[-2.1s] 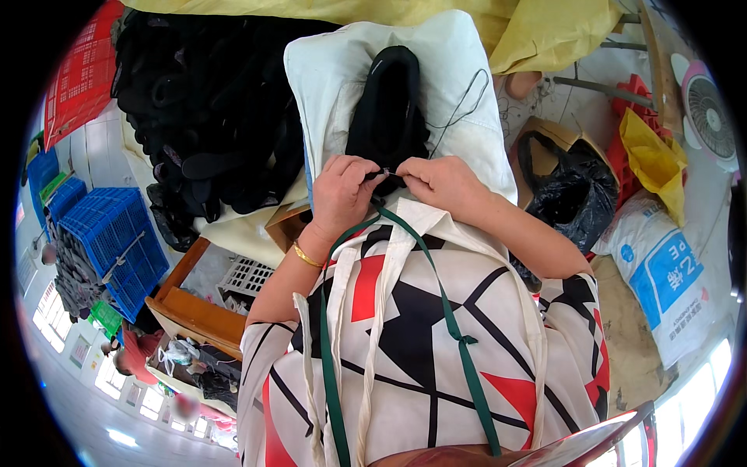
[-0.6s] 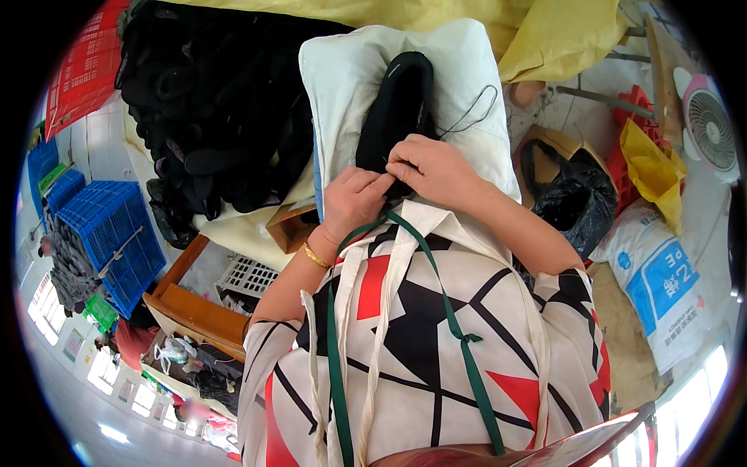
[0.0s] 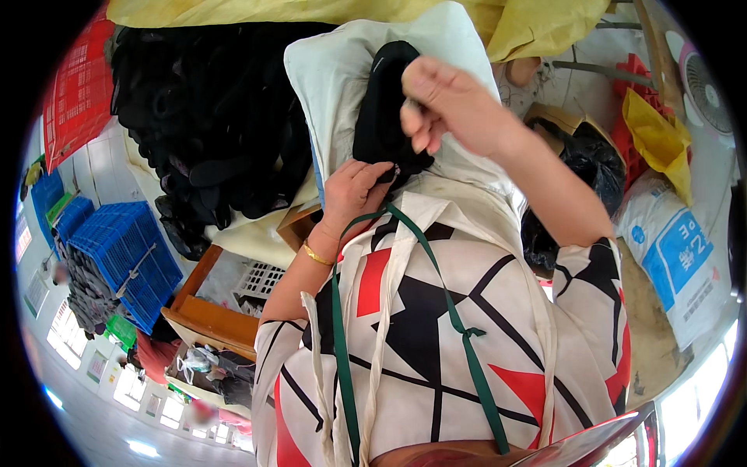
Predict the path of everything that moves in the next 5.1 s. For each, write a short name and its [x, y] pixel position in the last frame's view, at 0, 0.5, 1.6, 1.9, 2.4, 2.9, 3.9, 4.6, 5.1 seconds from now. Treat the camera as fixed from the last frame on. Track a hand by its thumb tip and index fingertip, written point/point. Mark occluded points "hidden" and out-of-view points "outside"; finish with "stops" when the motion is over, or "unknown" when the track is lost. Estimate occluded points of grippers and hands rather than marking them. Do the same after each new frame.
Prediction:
black fabric shoe: [385, 114] [396, 114] [387, 110] [383, 106] [328, 102] [362, 121] [357, 120] [357, 114] [348, 114]
needle with black thread: [411, 103] hidden [401, 105] [386, 105] [529, 53] [422, 60] [356, 83] [341, 66] [382, 99]
left hand: [387, 179]/[390, 166] [385, 178]/[389, 169] [383, 168]/[366, 162] [394, 173]/[378, 159] [241, 100]/[266, 79] [314, 82]/[299, 103] [323, 104]/[316, 106] [316, 94]/[321, 105] [311, 100]/[314, 108]

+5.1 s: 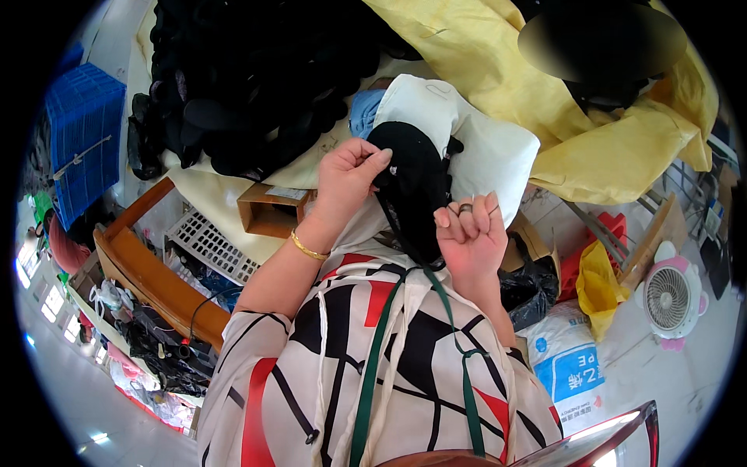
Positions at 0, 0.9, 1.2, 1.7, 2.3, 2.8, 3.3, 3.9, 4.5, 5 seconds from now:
black fabric shoe: [409, 190] [412, 197] [418, 204] [419, 205] [414, 199] [415, 199] [406, 205] stops
needle with black thread: [447, 205] [465, 202] [480, 212] [497, 235] [511, 224] [508, 208] [405, 171] [401, 167] [402, 165] [406, 160]
left hand: [385, 152]/[381, 159] [387, 161]/[379, 164] [391, 163]/[392, 156] [412, 162]/[388, 145] [392, 156]/[382, 158] [392, 155]/[383, 154] [391, 157]/[384, 159] [395, 156]/[392, 160] stops
right hand: [494, 191]/[485, 230] [485, 192]/[476, 226] [495, 217]/[483, 214] [495, 245]/[493, 236] [524, 218]/[517, 217] [505, 206]/[501, 200] [416, 184]/[417, 180] [409, 174]/[412, 170] [413, 177]/[414, 173] [413, 162]/[419, 154]

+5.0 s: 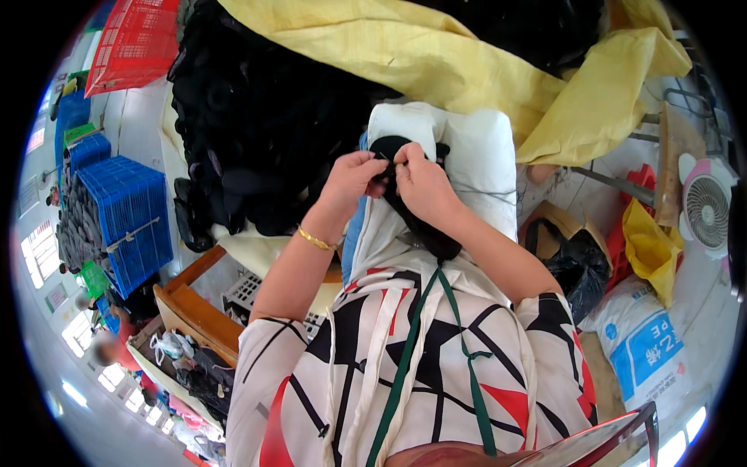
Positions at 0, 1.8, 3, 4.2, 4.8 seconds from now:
black fabric shoe: [409, 207] [421, 201] [422, 229] [423, 243] [419, 244]
needle with black thread: [393, 165] hidden [455, 237] [540, 223] [452, 206]
left hand: [384, 162]/[385, 168] [401, 178]/[398, 169] [437, 196]/[442, 187] [435, 226]/[426, 225] [437, 216]/[429, 214]
right hand: [400, 164]/[402, 157] [441, 151]/[448, 150] [473, 214]/[477, 231] [539, 234]/[543, 224] [462, 216]/[462, 216]

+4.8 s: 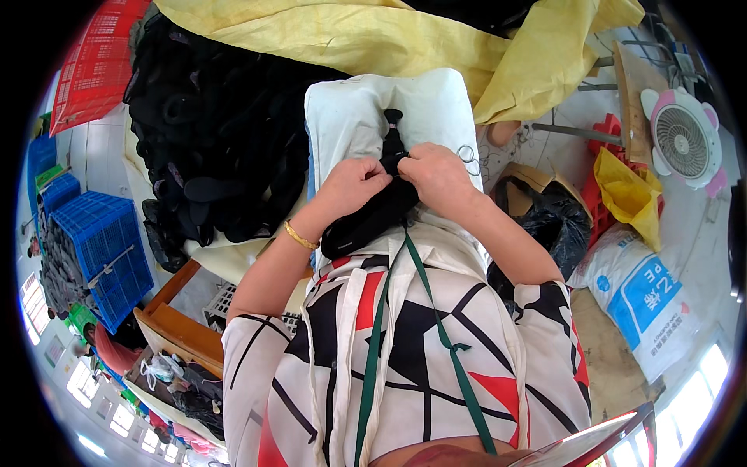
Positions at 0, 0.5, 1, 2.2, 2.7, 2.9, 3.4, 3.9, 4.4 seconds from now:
black fabric shoe: [373, 212] [369, 216] [381, 204] [382, 203] [385, 211] [384, 213] [382, 209] [393, 201] [396, 199]
needle with black thread: [400, 167] [385, 172] [565, 181] [481, 158] [409, 195] [405, 174] [394, 175] [487, 148] [581, 169]
left hand: [387, 180]/[379, 181] [387, 179]/[384, 182] [380, 173]/[381, 177] [390, 162]/[391, 154] [407, 185]/[398, 188] [393, 171]/[393, 177] [386, 174]/[386, 178] [392, 188]/[388, 187] [392, 185]/[389, 182]
right hand: [413, 176]/[412, 175] [396, 171]/[396, 169] [584, 181]/[581, 182] [491, 167]/[492, 156] [414, 203]/[417, 194] [419, 182]/[419, 177] [407, 176]/[405, 172] [501, 138]/[495, 140] [594, 168]/[592, 170]

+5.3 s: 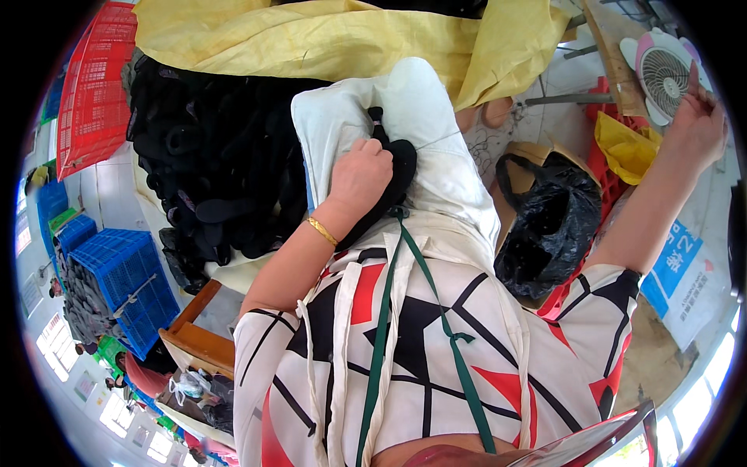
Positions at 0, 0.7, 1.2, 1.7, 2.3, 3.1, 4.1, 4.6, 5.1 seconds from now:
black fabric shoe: [385, 196] [374, 196] [379, 196] [373, 199] [373, 199] [380, 193] [320, 161] [323, 158] hidden
needle with black thread: [691, 96] [403, 138] hidden hidden hidden [452, 162] [416, 124] [377, 148] [427, 13]
small scissors on green strap: [398, 212] [398, 212] [416, 203] [400, 165] [396, 162] [372, 192] stops
left hand: [387, 164]/[383, 166] [380, 155]/[379, 157] [383, 154]/[381, 158] [383, 158]/[382, 162] [383, 158]/[383, 161] [387, 185]/[378, 188] [327, 179]/[322, 176] [337, 178]/[323, 175] [325, 164]/[325, 159]

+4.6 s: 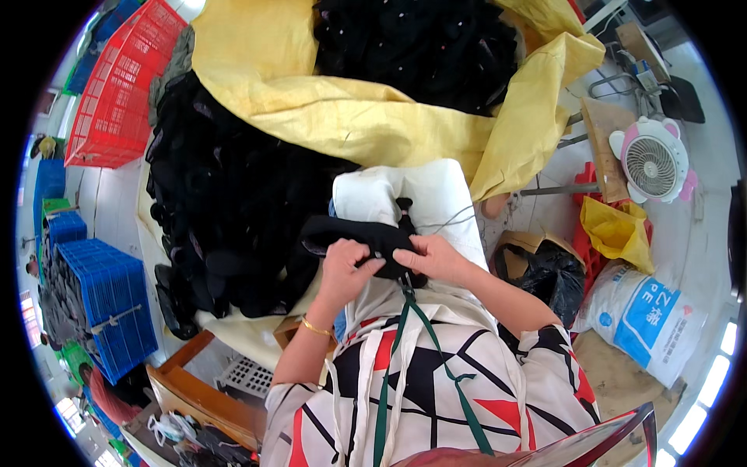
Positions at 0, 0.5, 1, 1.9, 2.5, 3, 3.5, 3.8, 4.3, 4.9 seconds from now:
needle with black thread: [414, 239] [472, 128] [453, 223] [440, 224] [401, 226] [415, 237] [420, 231] [429, 238] [415, 251] [410, 264]
small black bow ornament: hidden hidden hidden [398, 190] [382, 238] [391, 246] [397, 243] [391, 244] [394, 262] [395, 270]
left hand: [378, 262]/[365, 258] [370, 249]/[370, 244] [360, 228]/[346, 228] [397, 195]/[393, 186] [397, 245]/[396, 235] [405, 253]/[403, 246] [411, 249]/[409, 244] [409, 250]/[410, 247] [397, 270]/[400, 255] [397, 273]/[399, 261]
right hand: [396, 251]/[406, 262] [484, 120]/[467, 133] [459, 216]/[454, 223] [448, 220]/[444, 221] [408, 231]/[407, 233] [416, 238]/[417, 240] [422, 228]/[425, 237] [428, 239]/[432, 244] [428, 253]/[425, 252] [428, 266]/[418, 261]

